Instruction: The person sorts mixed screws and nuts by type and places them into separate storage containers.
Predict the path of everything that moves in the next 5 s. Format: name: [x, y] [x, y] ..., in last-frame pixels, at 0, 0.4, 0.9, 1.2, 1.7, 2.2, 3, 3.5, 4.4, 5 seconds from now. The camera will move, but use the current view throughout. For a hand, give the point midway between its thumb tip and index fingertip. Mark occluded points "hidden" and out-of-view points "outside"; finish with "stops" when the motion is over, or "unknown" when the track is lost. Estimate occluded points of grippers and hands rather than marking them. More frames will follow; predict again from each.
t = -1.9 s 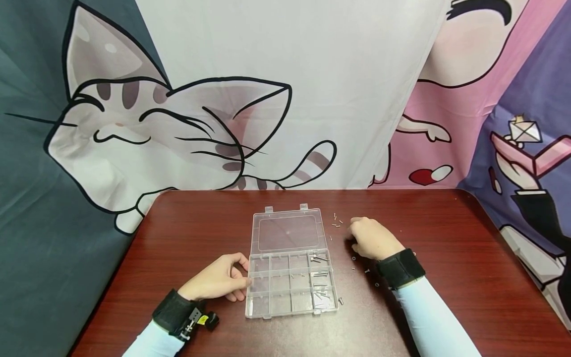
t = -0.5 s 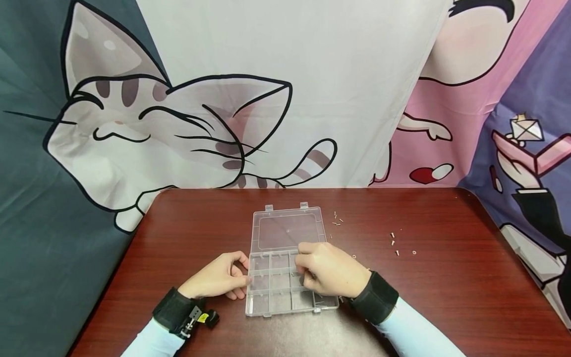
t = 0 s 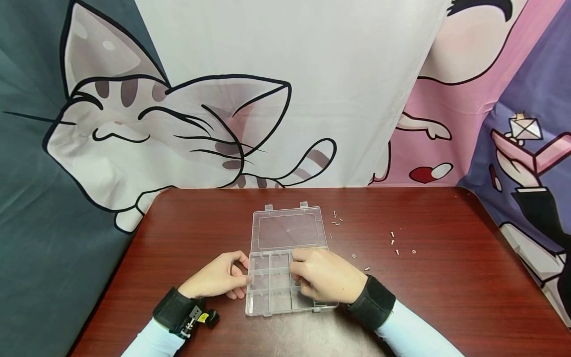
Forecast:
small silver screw: hidden hidden hidden hidden hidden [349, 269] [339, 271] [306, 274] [298, 278] hidden
right hand: [297, 280] [293, 282] [279, 283] [298, 274] [333, 274] [346, 270] [338, 271] [306, 276] [297, 280] unknown

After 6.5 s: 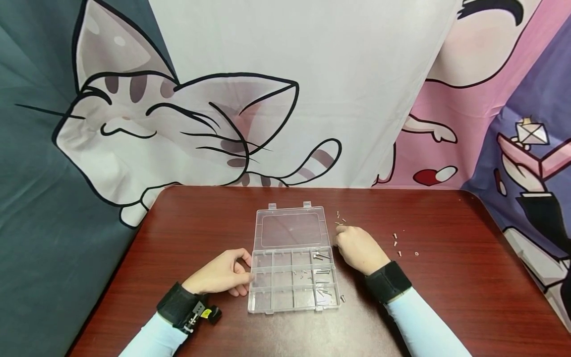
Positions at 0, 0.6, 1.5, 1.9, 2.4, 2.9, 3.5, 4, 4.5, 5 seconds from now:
small silver screw: [335, 239] [336, 241] [289, 274] [286, 277] hidden hidden [285, 279] stops
small silver screw: [344, 220] [344, 220] [344, 220] [344, 220] [344, 220] [344, 220] [344, 221] [344, 221] [346, 229] [315, 242]
right hand: [333, 246] [336, 246] [286, 275] [284, 277] [271, 289] [294, 250] [335, 220] [337, 222] [344, 230] [314, 241]

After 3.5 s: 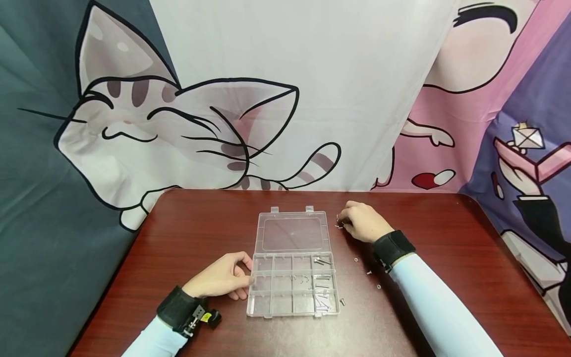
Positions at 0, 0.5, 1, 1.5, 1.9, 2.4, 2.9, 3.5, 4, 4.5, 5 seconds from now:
small silver screw: [343, 223] [343, 224] [345, 232] [315, 245] [286, 273] hidden hidden hidden hidden hidden hidden
small silver screw: [340, 227] [340, 227] [340, 227] [340, 227] [340, 227] [340, 227] [340, 227] [340, 227] [342, 231] [339, 238] [292, 270]
right hand: [334, 223] [337, 225] [343, 233] [314, 244] [287, 269] [274, 280] [282, 259] [331, 230] [337, 235] [334, 241] [290, 271]

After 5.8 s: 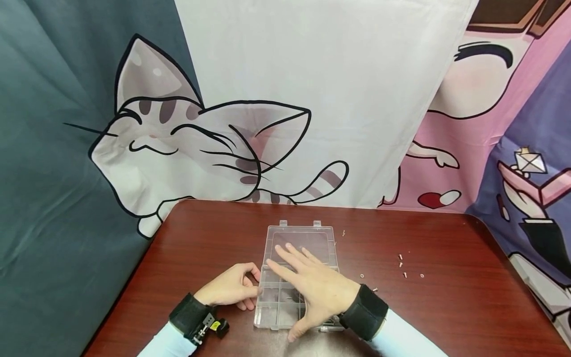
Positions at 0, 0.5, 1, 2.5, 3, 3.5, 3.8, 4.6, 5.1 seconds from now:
small silver screw: hidden hidden [335, 243] [290, 283] hidden hidden hidden hidden hidden
right hand: [271, 297] [318, 248] [328, 245] [288, 284] [268, 297] [298, 264] [333, 240] [338, 236] [345, 248]

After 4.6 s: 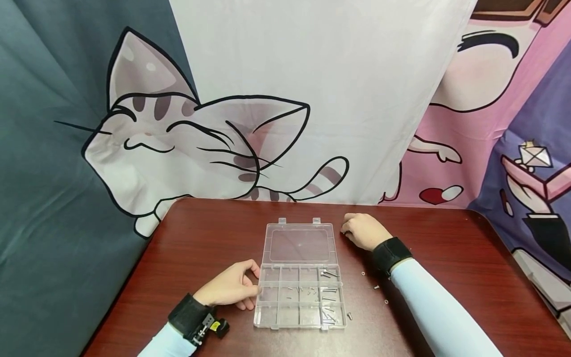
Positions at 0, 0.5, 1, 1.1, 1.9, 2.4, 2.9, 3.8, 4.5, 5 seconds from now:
small silver screw: [344, 231] [346, 236] [355, 241] [358, 241] [303, 266] [285, 283] hidden hidden hidden hidden
small silver screw: hidden hidden hidden [356, 247] [356, 247] [356, 247] [356, 247] [356, 247] [356, 247] [320, 267]
right hand: [338, 234] [346, 246] [353, 248] [354, 246] [304, 269] [274, 285] [280, 288] [345, 248] [354, 249] [318, 269]

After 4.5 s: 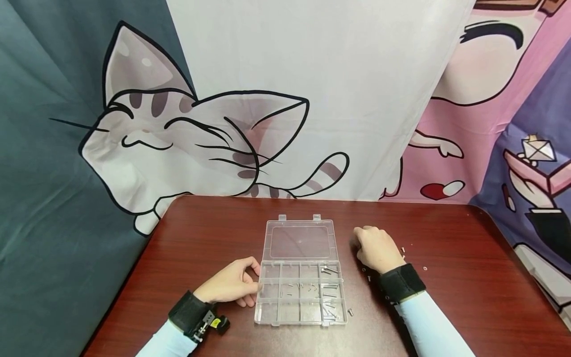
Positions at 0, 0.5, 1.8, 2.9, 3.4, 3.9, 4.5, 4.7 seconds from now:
small silver screw: [357, 244] [320, 265] [288, 282] hidden hidden hidden hidden hidden
right hand: [355, 246] [318, 266] [286, 281] [271, 290] [302, 278] [373, 259] [403, 271] [404, 273]

